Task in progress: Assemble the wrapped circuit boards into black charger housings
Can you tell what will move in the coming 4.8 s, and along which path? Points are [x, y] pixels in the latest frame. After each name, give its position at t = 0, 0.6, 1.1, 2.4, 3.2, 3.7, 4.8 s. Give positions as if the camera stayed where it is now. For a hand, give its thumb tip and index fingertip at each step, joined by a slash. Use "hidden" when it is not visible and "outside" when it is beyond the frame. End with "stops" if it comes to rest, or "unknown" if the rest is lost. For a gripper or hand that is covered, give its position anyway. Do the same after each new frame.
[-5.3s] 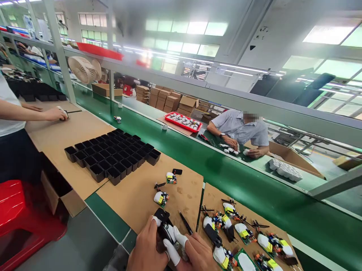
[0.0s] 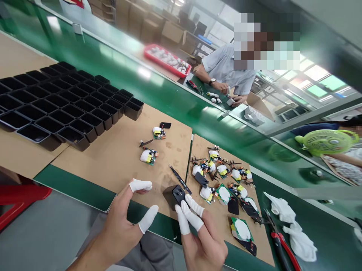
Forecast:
black charger with plug cap: [174, 196] [168, 195] [175, 197] [172, 193] [182, 201] [210, 208] [229, 168]
left hand: [150, 202]/[149, 187] [150, 199]/[150, 188] [152, 199]/[152, 191] [160, 203]/[173, 196] [148, 201]/[150, 175] [149, 202]/[149, 180] [244, 181]/[260, 173]
right hand: [182, 211]/[177, 202] [175, 204]/[170, 196] [183, 210]/[180, 197] [176, 212]/[172, 197] [189, 206]/[194, 201] [221, 216]/[215, 204] [275, 177]/[250, 165]

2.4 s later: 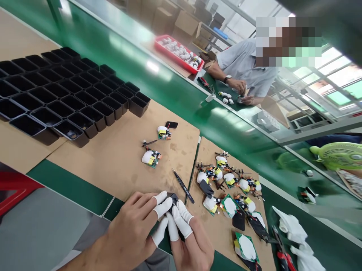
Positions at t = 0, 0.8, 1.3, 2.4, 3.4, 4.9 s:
black charger with plug cap: [172, 203] [187, 222] [240, 244] [282, 200] [240, 194] [156, 92]
left hand: [157, 214]/[173, 208] [145, 212]/[150, 182] [146, 210]/[148, 186] [255, 199]/[276, 192] [218, 192]/[228, 189] [202, 116]/[196, 109]
right hand: [174, 223]/[172, 209] [189, 219]/[195, 214] [224, 234]/[218, 220] [293, 200]/[262, 180] [274, 197]/[263, 187] [269, 192]/[245, 182]

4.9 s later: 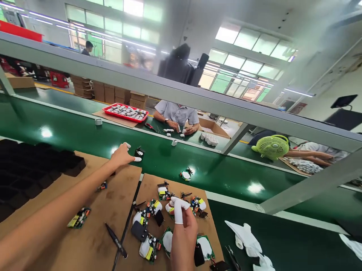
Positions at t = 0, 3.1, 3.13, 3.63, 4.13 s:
wrapped circuit board with plug cap: [79, 218] outside outside outside hidden
left hand: [136, 152]/[131, 148] outside/[72, 251] outside/[73, 252] outside/[74, 245] outside/[72, 247]
right hand: [176, 200]/[170, 199] outside outside outside/[86, 245] unknown

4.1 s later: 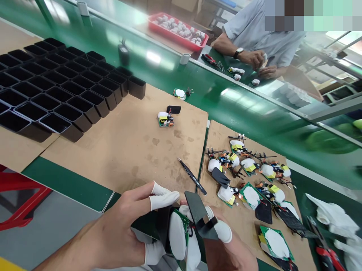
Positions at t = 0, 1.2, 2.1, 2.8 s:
black charger housing: [165, 227] [184, 207] [185, 211] [187, 219]
wrapped circuit board with plug cap: hidden [189, 208] [191, 210] [188, 217]

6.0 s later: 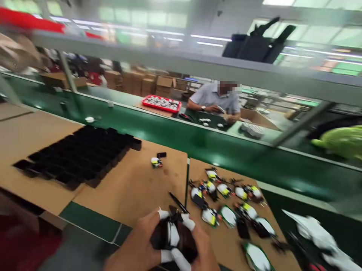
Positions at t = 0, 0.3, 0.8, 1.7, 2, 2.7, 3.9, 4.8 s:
black charger housing: [166, 233] [174, 254] [170, 264] outside outside outside [178, 240] [147, 232]
wrapped circuit board with plug cap: [174, 232] [181, 253] [176, 262] outside outside outside [174, 208] [139, 205]
black tweezers: [179, 202] [179, 202] [179, 202] [179, 202] [179, 202] [179, 202] [179, 202] [180, 214]
left hand: [184, 256]/[181, 226] [171, 268]/[179, 233] outside/[177, 233] outside/[186, 247] outside/[184, 245] outside/[185, 248] [170, 258]/[160, 218] [150, 235]/[142, 216]
right hand: [170, 253]/[180, 220] [171, 270]/[177, 233] outside/[169, 239] outside/[190, 257] outside/[191, 262] outside/[174, 257] [189, 239]/[184, 229] [177, 214]/[175, 208]

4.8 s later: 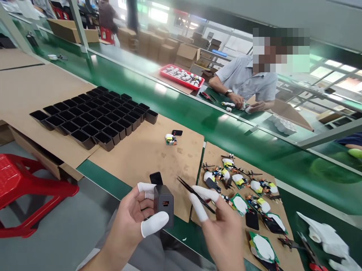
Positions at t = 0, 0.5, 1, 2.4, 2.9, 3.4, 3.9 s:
black charger housing: [163, 206] [162, 203] [160, 200] [160, 195] [161, 183] [164, 180] [166, 182]
wrapped circuit board with plug cap: [156, 179] [154, 179] [150, 177] [153, 173] [156, 165] [165, 178] [167, 180]
black tweezers: [196, 195] [196, 208] [195, 226] [192, 220] [201, 189] stops
left hand: [170, 212]/[158, 189] [169, 212]/[158, 191] [163, 208]/[152, 189] [163, 202]/[156, 184] [163, 192]/[156, 174] [156, 191]/[158, 171] [156, 192]/[156, 184]

